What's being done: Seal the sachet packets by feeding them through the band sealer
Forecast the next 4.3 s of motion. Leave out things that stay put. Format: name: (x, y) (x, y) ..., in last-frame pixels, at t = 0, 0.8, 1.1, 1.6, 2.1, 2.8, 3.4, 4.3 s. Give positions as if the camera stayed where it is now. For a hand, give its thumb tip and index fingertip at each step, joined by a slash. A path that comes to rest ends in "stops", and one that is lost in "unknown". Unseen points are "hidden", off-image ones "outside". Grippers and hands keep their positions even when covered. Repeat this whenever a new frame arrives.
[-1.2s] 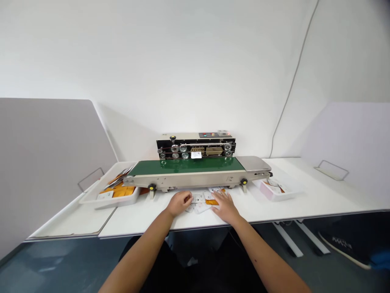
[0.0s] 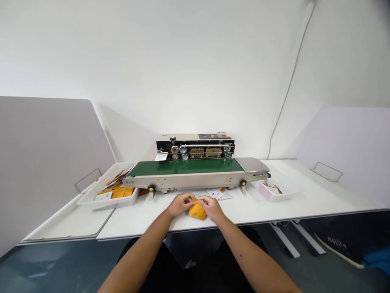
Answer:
orange sachet packet: (197, 211) (237, 154) (225, 157) (242, 151) (221, 156) (202, 157) stops
white printed sachet packet: hidden (215, 195) (215, 195) (215, 195) (215, 195) (216, 196) (197, 206) (236, 152)
left hand: (196, 203)/(195, 201) (190, 200)/(191, 196) (190, 200)/(191, 196) (189, 200)/(190, 197) (190, 199)/(190, 197) (190, 200)/(191, 197) (194, 203)/(195, 196) (192, 196)/(190, 194)
right hand: (200, 201)/(198, 202) (237, 158)/(237, 156) (228, 159)/(228, 157) (241, 156)/(244, 152) (226, 155)/(228, 153) (224, 203)/(220, 193) (198, 203)/(196, 201) (238, 158)/(237, 156)

